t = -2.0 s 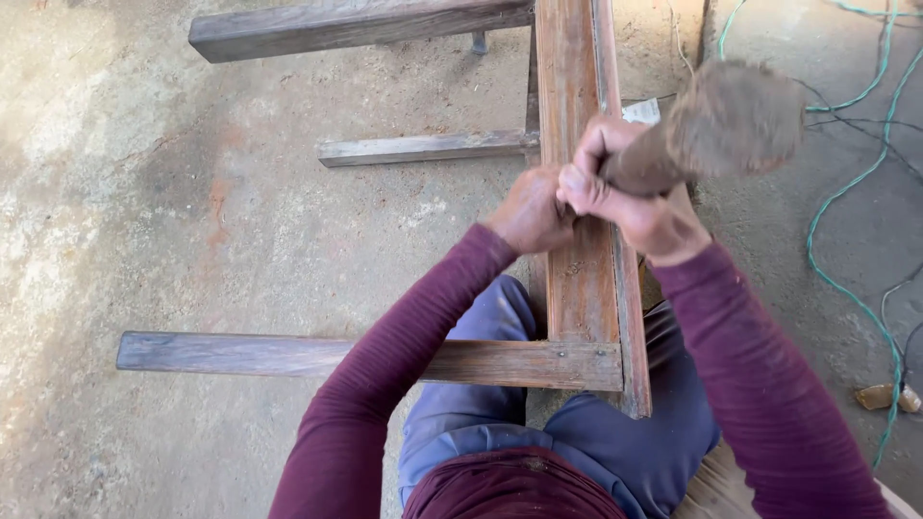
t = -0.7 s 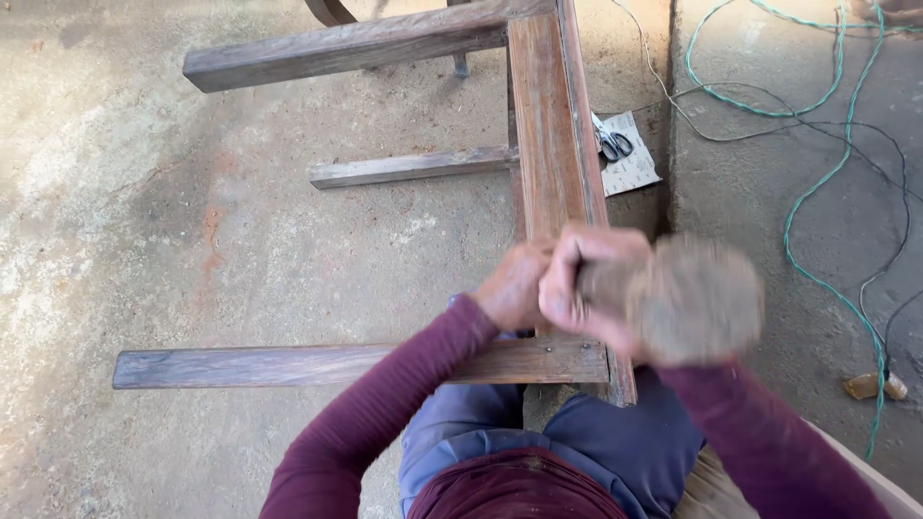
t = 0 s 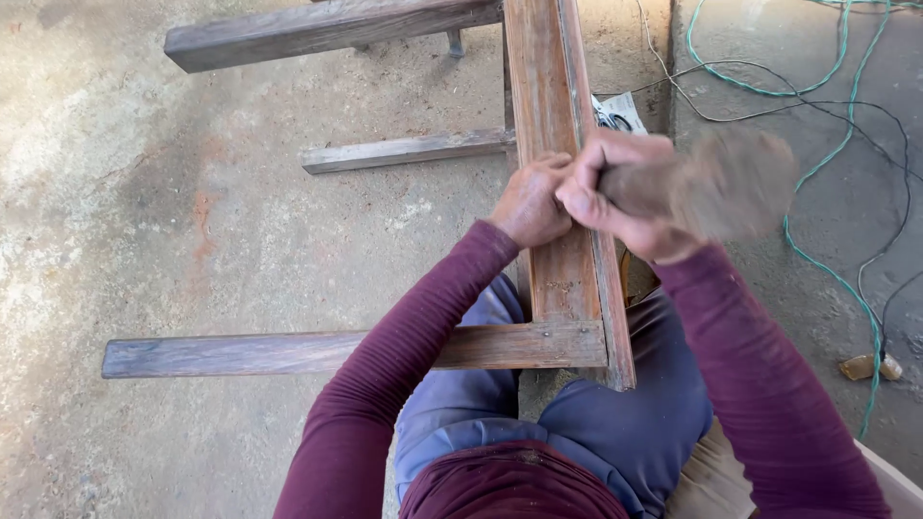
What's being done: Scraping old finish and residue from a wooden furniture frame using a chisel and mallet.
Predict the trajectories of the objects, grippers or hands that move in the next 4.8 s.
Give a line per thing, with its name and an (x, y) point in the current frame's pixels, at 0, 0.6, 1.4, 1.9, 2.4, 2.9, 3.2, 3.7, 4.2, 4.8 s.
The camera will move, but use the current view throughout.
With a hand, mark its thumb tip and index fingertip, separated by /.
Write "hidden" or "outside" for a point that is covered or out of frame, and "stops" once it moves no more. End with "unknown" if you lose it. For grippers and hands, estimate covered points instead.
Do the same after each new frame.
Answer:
large chisel with dark mushroomed handle: (635, 187) (634, 300) (591, 328) (445, 149) (425, 188) (419, 220) (422, 248) (393, 273) (423, 200) (429, 240)
small wooden table with straight legs: (551, 141) (551, 141) (551, 141) (551, 141) (551, 141) (559, 151) (563, 149) (563, 145) (565, 148) (567, 153)
left hand: (581, 205)/(581, 184) (578, 301)/(589, 267) (555, 332)/(560, 293) (509, 291)/(517, 262) (523, 219)/(534, 199) (494, 231)/(499, 228) (514, 249)/(508, 259) (505, 284)/(499, 292) (520, 233)/(515, 233) (511, 254)/(509, 254)
right hand: (559, 200)/(585, 198) (544, 312)/(571, 302) (507, 334)/(539, 326) (386, 202)/(428, 177) (453, 213)/(459, 145) (597, 217)/(614, 176) stops

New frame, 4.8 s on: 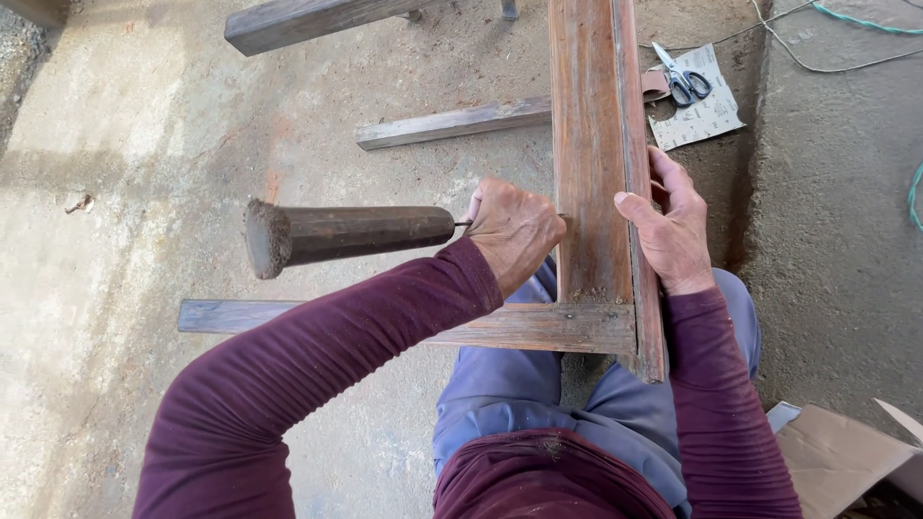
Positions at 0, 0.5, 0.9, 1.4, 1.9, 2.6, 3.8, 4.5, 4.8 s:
large chisel with dark mushroomed handle: (428, 226) (432, 246) (429, 314) (446, 239) (434, 249) (406, 226) (428, 187) (461, 18) (466, 25)
small wooden table with straight legs: (587, 123) (589, 120) (592, 119) (593, 120) (594, 121) (585, 112) (581, 113) (577, 109) (578, 93)
left hand: (516, 239)/(514, 240) (513, 267)/(511, 262) (510, 320)/(506, 320) (516, 259)/(514, 252) (523, 255)/(516, 270) (519, 220)/(512, 223) (507, 172)/(508, 184) outside outside
right hand: (622, 198)/(644, 149) (623, 198)/(646, 149) (625, 200)/(647, 149) (626, 198)/(649, 149) (624, 199)/(649, 149) (628, 203)/(646, 149) (634, 138)/(644, 114) (613, 146)/(629, 97) (614, 138)/(634, 88)

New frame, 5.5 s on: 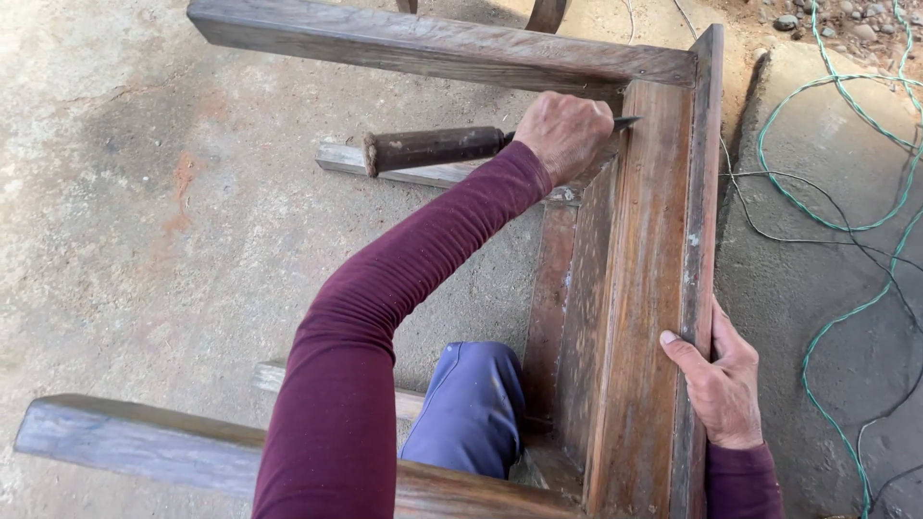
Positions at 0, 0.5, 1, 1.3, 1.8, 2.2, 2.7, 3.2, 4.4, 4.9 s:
large chisel with dark mushroomed handle: (493, 141) (470, 205) (497, 124) (489, 139) (459, 239) (484, 134) (487, 126) (495, 107) (514, 168) (509, 277)
small wooden table with straight legs: (645, 281) (645, 280) (645, 275) (646, 277) (643, 287) (643, 285) (642, 280) (643, 288) (656, 315) (655, 320)
left hand: (594, 122)/(581, 127) (573, 198)/(557, 199) (581, 94)/(577, 99) (572, 122)/(570, 125) (560, 246)/(554, 240) (576, 112)/(573, 108) (591, 122)/(579, 126) (596, 123)/(570, 131) (592, 199)/(579, 215) (592, 313)/(587, 316)
right hand: (668, 336)/(687, 282) (670, 334)/(680, 284) (672, 336)/(687, 284) (673, 335)/(686, 283) (668, 337)/(683, 283) (670, 340)/(688, 287) (667, 336)/(686, 281) (666, 339)/(687, 285) (676, 356)/(697, 296) (676, 355)/(697, 296)

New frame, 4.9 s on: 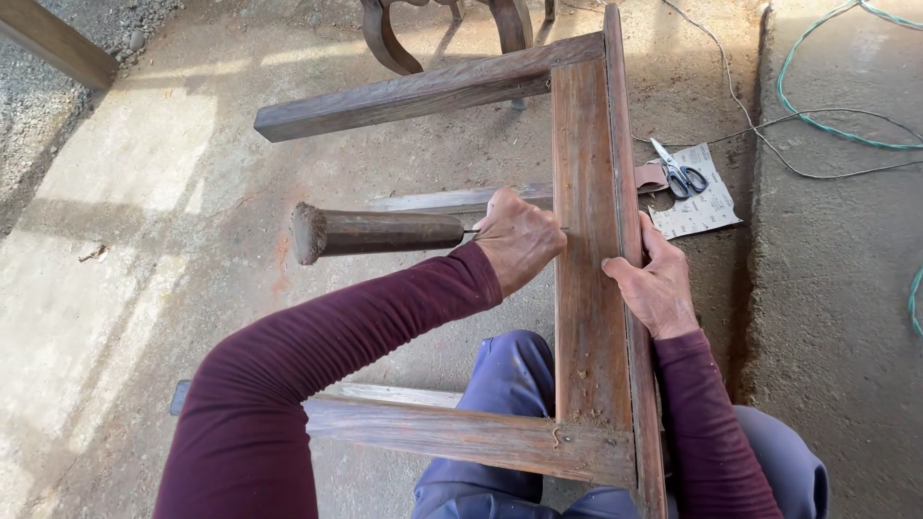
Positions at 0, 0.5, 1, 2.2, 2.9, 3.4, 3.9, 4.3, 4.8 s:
large chisel with dark mushroomed handle: (446, 231) (446, 249) (431, 285) (404, 399) (452, 90) (455, 92) (436, 172) (431, 236) (419, 328)
left hand: (528, 245)/(523, 248) (522, 260)/(517, 262) (527, 291)/(519, 298) (509, 402)/(500, 406) (537, 79)/(534, 84) (538, 91)/(535, 99) (537, 166)/(516, 173) (532, 224)/(515, 241) (525, 311)/(514, 332)
right hand: (610, 261)/(628, 208) (613, 264)/(628, 213) (614, 264)/(634, 211) (615, 263)/(631, 209) (614, 267)/(643, 211) (619, 267)/(645, 209) (622, 269)/(648, 212) (622, 270)/(651, 212) (620, 272)/(642, 217)

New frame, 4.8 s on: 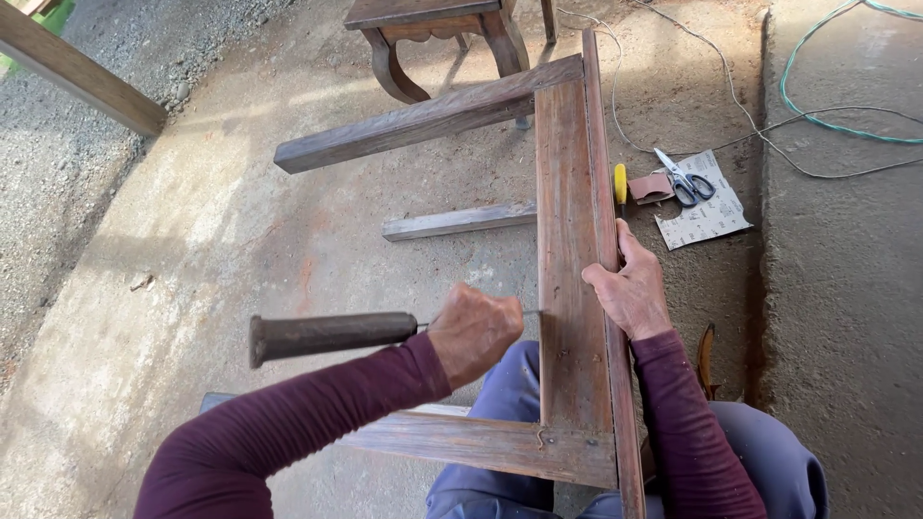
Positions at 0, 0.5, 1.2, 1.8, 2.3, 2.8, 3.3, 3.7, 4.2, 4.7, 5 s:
large chisel with dark mushroomed handle: (401, 327) (386, 415) (391, 364) (395, 345) (412, 252) (451, 351) (416, 176) (514, 103) (487, 145) (494, 128) (495, 221)
small wooden table with straight legs: (570, 245) (573, 241) (571, 237) (571, 237) (571, 237) (571, 237) (568, 236) (557, 249) (563, 240) (564, 235) (569, 216)
left hand: (503, 310)/(491, 330) (487, 423)/(482, 426) (480, 398)/(481, 394) (466, 445)/(480, 415) (416, 347)/(414, 315) (465, 368)/(469, 368) (489, 191)/(484, 190) (516, 147)/(521, 137) (535, 185)/(533, 186) (546, 160)/(563, 145) (551, 240)/(546, 241)
right hand: (591, 270)/(614, 217) (593, 268)/(607, 219) (552, 350)/(559, 309) (495, 464)/(502, 478) (511, 384)/(513, 389) (514, 367)/(531, 378) (557, 317)/(600, 253) (571, 318)/(610, 251) (586, 316)/(622, 245) stops

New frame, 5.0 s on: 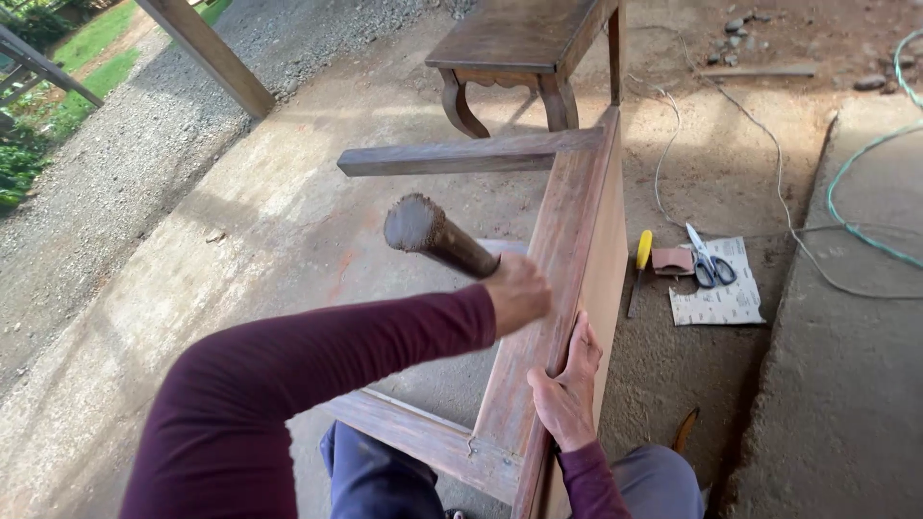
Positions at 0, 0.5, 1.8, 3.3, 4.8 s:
large chisel with dark mushroomed handle: (479, 262) (492, 270) (486, 189) (455, 291) (366, 350)
small wooden table with straight legs: (555, 274) (548, 283) (502, 278) (479, 289) (458, 302)
left hand: (524, 292)/(521, 292) (531, 302)/(533, 292) (529, 166)/(531, 168) (509, 270)/(501, 274) (430, 346)/(423, 345)
right hand: (538, 369)/(590, 314) (539, 375)/(591, 316) (506, 360)/(546, 292) (506, 371)/(541, 300) (484, 423)/(521, 383)

